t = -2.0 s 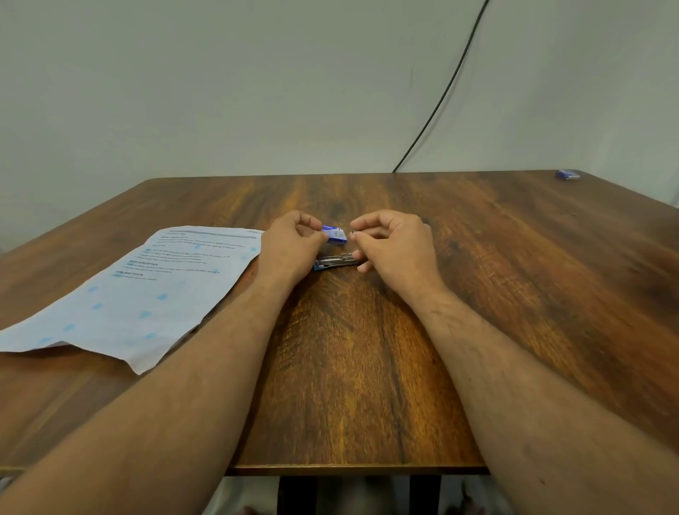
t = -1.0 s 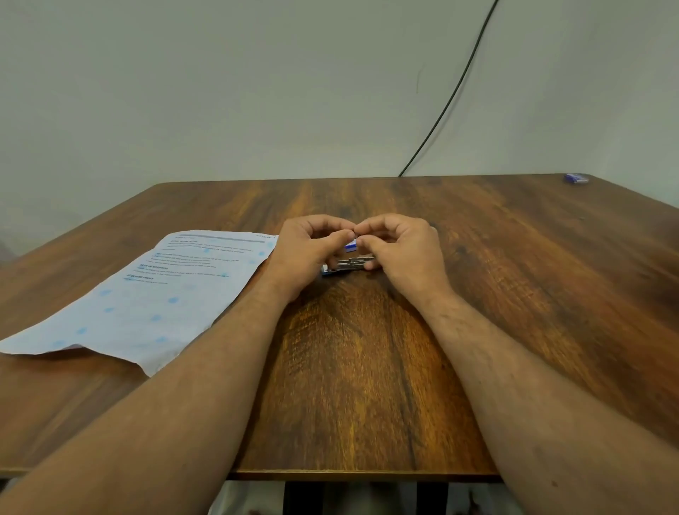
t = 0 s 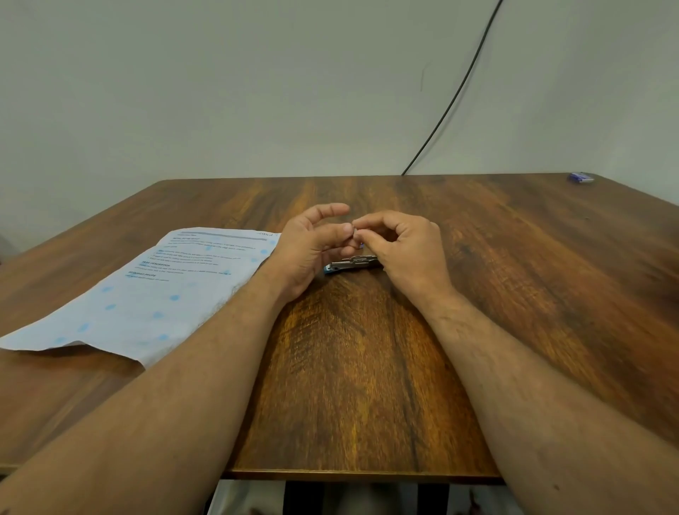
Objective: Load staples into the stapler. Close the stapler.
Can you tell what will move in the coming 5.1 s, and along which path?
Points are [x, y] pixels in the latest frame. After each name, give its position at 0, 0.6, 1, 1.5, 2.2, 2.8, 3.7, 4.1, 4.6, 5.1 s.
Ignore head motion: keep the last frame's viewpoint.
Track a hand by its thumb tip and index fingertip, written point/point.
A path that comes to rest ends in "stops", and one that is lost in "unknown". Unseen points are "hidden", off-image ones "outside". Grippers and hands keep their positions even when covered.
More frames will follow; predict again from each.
strip of metal staples: [353, 229] [352, 234] [361, 238] [359, 254] [358, 258] hidden hidden hidden hidden hidden
left hand: [350, 230]/[348, 211] [349, 235]/[347, 215] [345, 250]/[351, 227] [346, 269]/[345, 262] [348, 266]/[351, 252] [353, 272]/[350, 260] [352, 284]/[354, 247] [348, 275]/[349, 250] [346, 274]/[345, 252] [347, 275]/[343, 255]
right hand: [361, 230]/[355, 221] [358, 232]/[353, 224] [362, 236]/[359, 236] [363, 251]/[358, 249] [366, 252]/[359, 249] [376, 255]/[364, 256] [372, 258]/[346, 261] [384, 247]/[373, 239] [364, 255]/[357, 247] [360, 260]/[354, 253]

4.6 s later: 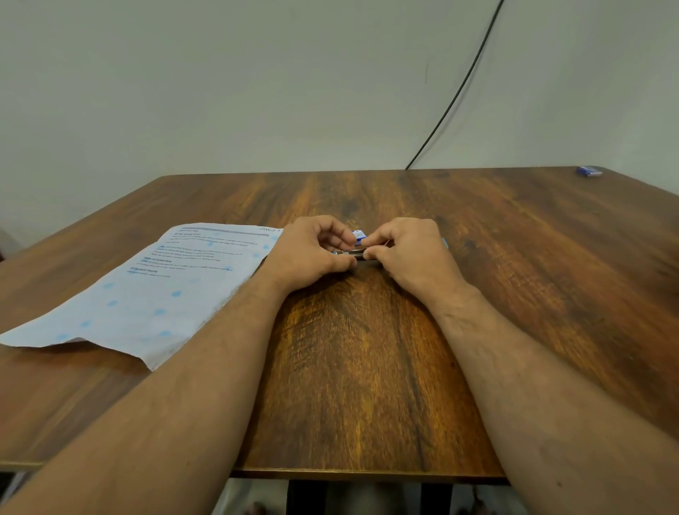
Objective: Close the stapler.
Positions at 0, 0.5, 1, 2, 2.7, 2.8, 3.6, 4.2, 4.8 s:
blue and silver stapler: [361, 255] [359, 257] [381, 250] [370, 217] [358, 222] [356, 224] [370, 233] [393, 237] [396, 232]
left hand: [351, 268]/[349, 246] [351, 270]/[347, 249] [345, 256]/[357, 245] [338, 225]/[344, 218] [354, 233]/[348, 214] [356, 237]/[349, 218] [372, 246]/[360, 223] [336, 230]/[345, 224] [334, 228]/[344, 226]
right hand: [369, 249]/[362, 240] [365, 254]/[359, 247] [404, 247]/[388, 232] [432, 209]/[469, 183] [368, 229]/[369, 202] [368, 231]/[368, 207] [373, 202]/[364, 251] [399, 195]/[367, 233] [403, 199]/[372, 224]

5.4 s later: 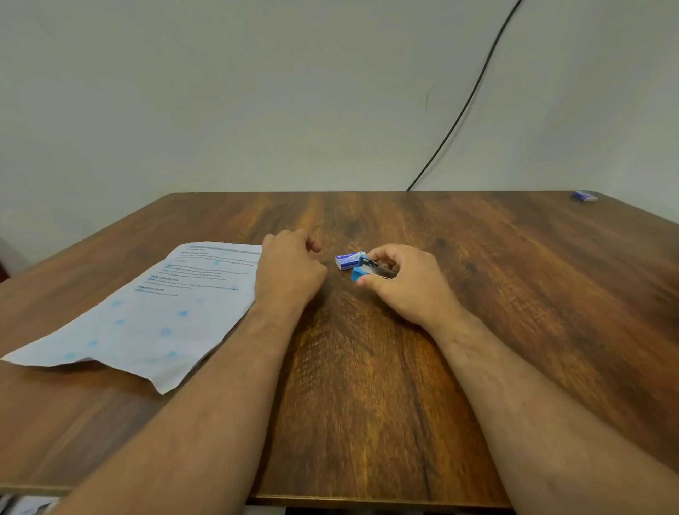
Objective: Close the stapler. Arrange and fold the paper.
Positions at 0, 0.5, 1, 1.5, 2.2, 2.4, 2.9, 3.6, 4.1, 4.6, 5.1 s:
blue and silver stapler: [373, 271] [369, 282] [383, 282] [383, 282] hidden hidden hidden hidden hidden hidden hidden
white paper sheet with blue stamps: [171, 306] [171, 306] [152, 297] [208, 293] [269, 264] [322, 259] [342, 261] [347, 304] [348, 298] [349, 298] [349, 303]
left hand: [309, 262]/[320, 248] [311, 274]/[320, 258] [231, 258]/[241, 243] [211, 275]/[187, 277] [238, 253]/[188, 241] [288, 262]/[290, 243] [302, 267]/[300, 239] [296, 271]/[303, 266] [262, 253]/[289, 243] [300, 269]/[298, 242] [314, 244]/[312, 258]
right hand: [357, 278]/[365, 258] [359, 275]/[358, 255] [278, 287]/[274, 286] [231, 286]/[260, 272] [325, 251]/[339, 220] [383, 250]/[387, 220] [395, 253]/[396, 246] [401, 263]/[395, 260] [396, 266]/[395, 255] [392, 250]/[387, 252] [388, 263]/[386, 260]

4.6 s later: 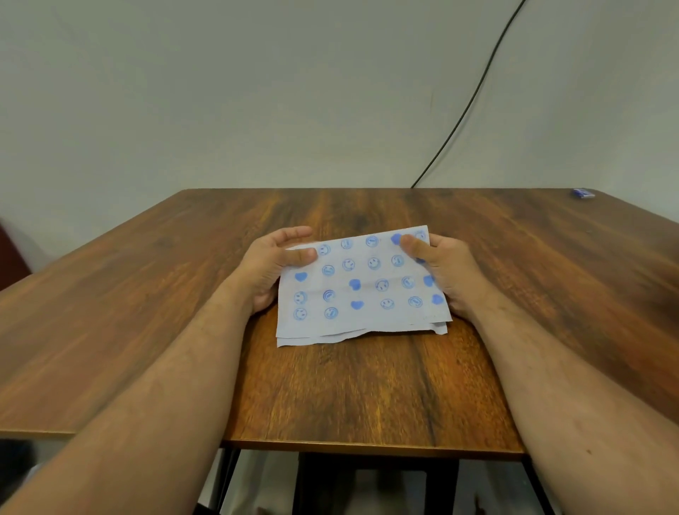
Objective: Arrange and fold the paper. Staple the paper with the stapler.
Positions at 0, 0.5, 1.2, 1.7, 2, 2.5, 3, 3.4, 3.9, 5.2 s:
white paper sheet with blue stamps: [362, 287] [362, 291] [365, 299] [359, 308] [353, 311] [359, 298] [359, 277] [361, 273] [357, 239] [332, 204]
left hand: [316, 260]/[314, 236] [329, 237]/[327, 251] [362, 245]/[364, 252] [370, 245]/[374, 260] [380, 244]/[379, 254] [346, 251]/[337, 261] [314, 242]/[305, 233] [309, 234]/[306, 238] [316, 235]/[317, 228] [310, 239]/[314, 219]
right hand: [401, 244]/[397, 245] [397, 256]/[396, 252] [397, 240]/[390, 245] [394, 241]/[388, 252] [389, 246]/[384, 255] [410, 244]/[404, 250] [413, 241]/[406, 244] [411, 245]/[407, 248] [408, 245]/[404, 242] [371, 272]/[373, 249]

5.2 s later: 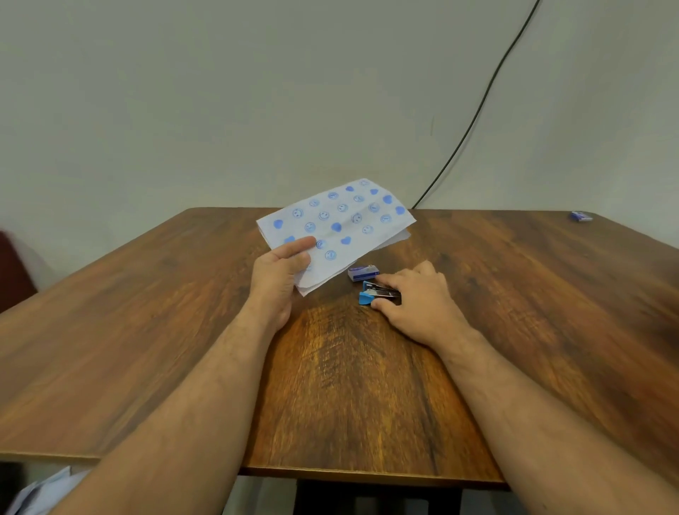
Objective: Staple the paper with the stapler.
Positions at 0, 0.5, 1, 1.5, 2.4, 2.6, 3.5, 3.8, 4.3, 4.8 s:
blue and silver stapler: [384, 295] [371, 286] [359, 288] [363, 287] [360, 289] [361, 289] [375, 279] [376, 279] [375, 279] [403, 269]
white paper sheet with blue stamps: [335, 227] [336, 218] [347, 222] [356, 220] [363, 221] [363, 222] [350, 231] [352, 230] [352, 229] [338, 239]
left hand: [314, 261]/[319, 241] [335, 273]/[328, 231] [341, 280]/[337, 233] [343, 275]/[341, 232] [334, 275]/[342, 234] [335, 276]/[343, 235] [337, 266]/[333, 252] [339, 266]/[334, 252] [337, 266]/[334, 252] [322, 274]/[322, 257]
right hand: [373, 293]/[375, 270] [371, 274]/[362, 269] [357, 275]/[346, 281] [349, 255]/[343, 278] [344, 263]/[344, 284] [345, 264]/[346, 285] [362, 251]/[362, 269] [362, 253]/[362, 270] [363, 252]/[363, 272] [392, 240]/[392, 256]

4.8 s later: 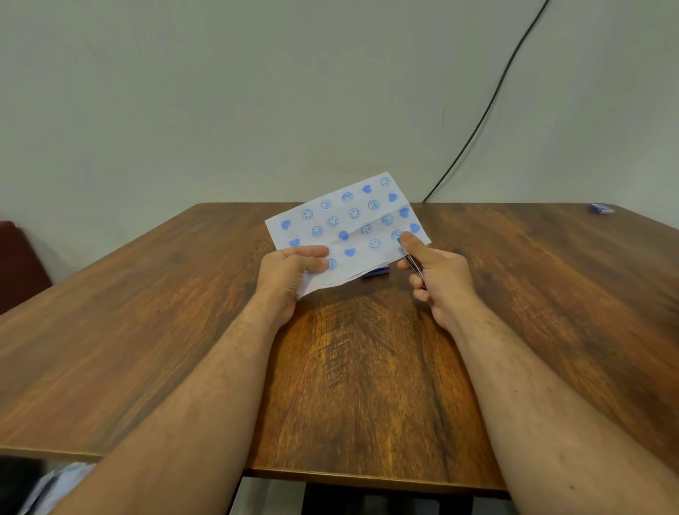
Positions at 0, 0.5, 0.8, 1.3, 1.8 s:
blue and silver stapler: [414, 263] [414, 266] [414, 260] [410, 248] [368, 263]
white paper sheet with blue stamps: [346, 233] [348, 236] [345, 238] [351, 245] [285, 286]
left hand: [330, 269]/[330, 252] [330, 270]/[331, 254] [324, 264]/[331, 251] [336, 289]/[324, 246] [358, 307]/[332, 265]
right hand: [403, 233]/[403, 250] [404, 238]/[403, 256] [406, 231]/[403, 250] [391, 256]/[409, 248] [349, 270]/[363, 277]

